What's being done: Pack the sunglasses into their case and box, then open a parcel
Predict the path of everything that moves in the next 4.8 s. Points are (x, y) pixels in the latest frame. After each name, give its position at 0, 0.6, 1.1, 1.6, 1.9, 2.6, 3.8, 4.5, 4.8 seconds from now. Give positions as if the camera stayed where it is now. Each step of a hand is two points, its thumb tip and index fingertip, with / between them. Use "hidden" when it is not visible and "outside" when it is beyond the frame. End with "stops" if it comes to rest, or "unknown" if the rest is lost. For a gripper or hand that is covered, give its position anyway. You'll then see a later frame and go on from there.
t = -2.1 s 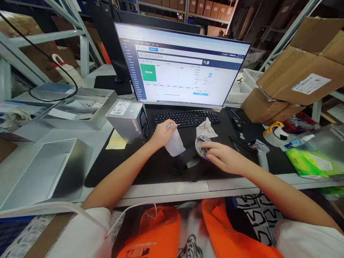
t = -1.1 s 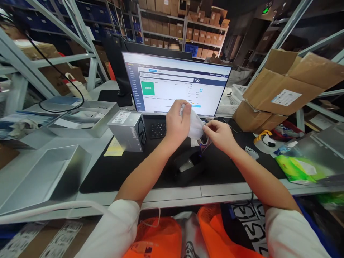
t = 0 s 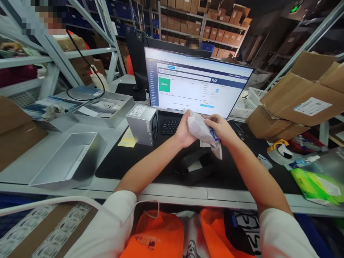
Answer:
grey drawstring pouch with blue cord: (213, 140) (189, 114) (190, 118) (190, 121) (192, 123) (197, 131) (200, 140) stops
translucent white plastic sleeve: (199, 128) (178, 115) (178, 116) (177, 117) (180, 120) (184, 120) (199, 132) (199, 129) (202, 131)
left hand: (189, 106)/(202, 116) (160, 107)/(173, 101) (158, 107)/(170, 106) (158, 102)/(176, 104) (160, 105)/(179, 110) (173, 117)/(181, 116) (200, 131)/(204, 123) (206, 136)/(203, 127) (204, 133)/(204, 121)
right hand: (204, 120)/(207, 121) (198, 120)/(200, 119) (196, 122)/(198, 125) (199, 123)/(199, 123) (200, 128)/(200, 133) (197, 129)/(198, 136) (204, 125)/(204, 131) (203, 126)/(205, 128) (203, 133)/(205, 131)

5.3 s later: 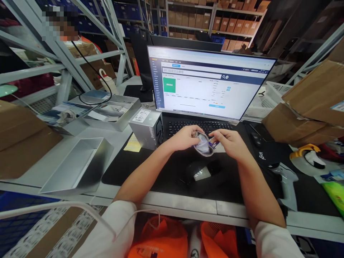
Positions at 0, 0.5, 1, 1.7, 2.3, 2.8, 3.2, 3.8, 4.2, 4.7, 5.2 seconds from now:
grey drawstring pouch with blue cord: (204, 146) (208, 142) (200, 141) (196, 147) (235, 141) (224, 163) (217, 169) (205, 176) (200, 163) (200, 162) (209, 166)
black zippered sunglasses case: (203, 176) (203, 176) (203, 176) (203, 176) (208, 175) (205, 173) (207, 178) (201, 178) (198, 165) (199, 164) (203, 166)
left hand: (198, 141)/(203, 135) (199, 136)/(198, 137) (191, 113)/(187, 112) (212, 137)/(211, 134) (200, 177)/(201, 177) (194, 168)/(198, 159) (192, 162)/(196, 151) (192, 164)/(199, 162) (183, 163)/(192, 148) (184, 158)/(199, 153) (211, 156)/(213, 152)
right hand: (212, 133)/(210, 138) (233, 120)/(230, 120) (232, 125)/(232, 122) (198, 156)/(194, 138) (252, 129)/(250, 124) (245, 164)/(239, 159) (230, 177)/(225, 166) (214, 177)/(221, 184) (214, 168)/(213, 158) (214, 168)/(208, 164) (215, 169)/(214, 157)

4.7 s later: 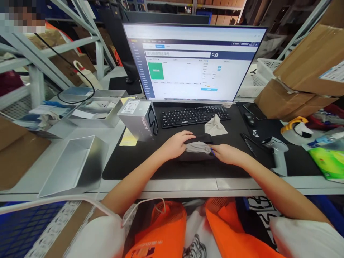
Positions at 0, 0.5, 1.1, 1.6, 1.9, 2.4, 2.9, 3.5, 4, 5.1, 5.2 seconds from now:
grey drawstring pouch with blue cord: (198, 148) (207, 149) (205, 148) (206, 145) (207, 144) hidden hidden (202, 146) (200, 147) hidden hidden
black zippered sunglasses case: (197, 149) (201, 150) (198, 152) (201, 145) (200, 148) (202, 149) (205, 150) (201, 149) (200, 149) (186, 151) (186, 150)
left hand: (182, 145)/(195, 138) (207, 140)/(210, 136) (201, 148)/(211, 136) (210, 148)/(209, 133) (207, 154)/(203, 151) (207, 160)/(209, 153) (212, 160)/(210, 150) (192, 144)/(196, 146) (186, 148)/(187, 149) (172, 152)/(168, 156) (172, 151)/(166, 157)
right hand: (212, 151)/(205, 148) (212, 151)/(211, 140) (218, 152)/(215, 152) (212, 147)/(207, 140) (214, 148)/(209, 144) (211, 148)/(204, 144) (228, 143)/(227, 150) (213, 140)/(211, 143) (219, 140)/(220, 145) (194, 160)/(187, 137) (194, 160)/(187, 138)

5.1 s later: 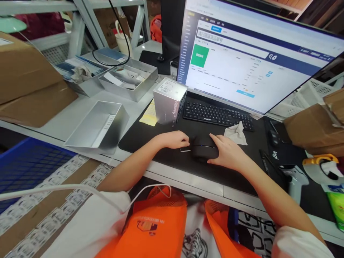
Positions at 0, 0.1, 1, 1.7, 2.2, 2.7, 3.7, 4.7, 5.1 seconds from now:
black zippered sunglasses case: (204, 148) (204, 148) (212, 151) (217, 150) (223, 159) (228, 147) hidden (216, 147) (218, 148)
open silver box tray: (97, 128) (97, 128) (97, 128) (97, 128) (97, 128) (97, 128) (192, 158) (215, 151) (217, 151)
left hand: (189, 144)/(184, 147) (190, 144)/(182, 148) (200, 150)/(200, 148) (210, 165)/(218, 145) (214, 172)/(225, 172) (142, 150)/(130, 139) (184, 171)/(189, 148) (202, 141)/(205, 133) (205, 152)/(205, 132)
right hand: (208, 160)/(208, 135) (208, 159)/(208, 136) (199, 141)/(205, 149) (222, 129)/(219, 138) unknown

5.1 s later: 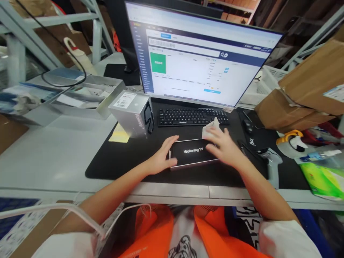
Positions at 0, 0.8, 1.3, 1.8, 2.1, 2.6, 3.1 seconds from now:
left hand: (179, 159)/(179, 138) (175, 160)/(178, 143) (179, 176)/(179, 144) stops
right hand: (208, 143)/(205, 137) (243, 125)/(246, 121) (241, 126)/(243, 121) (244, 125)/(247, 121) stops

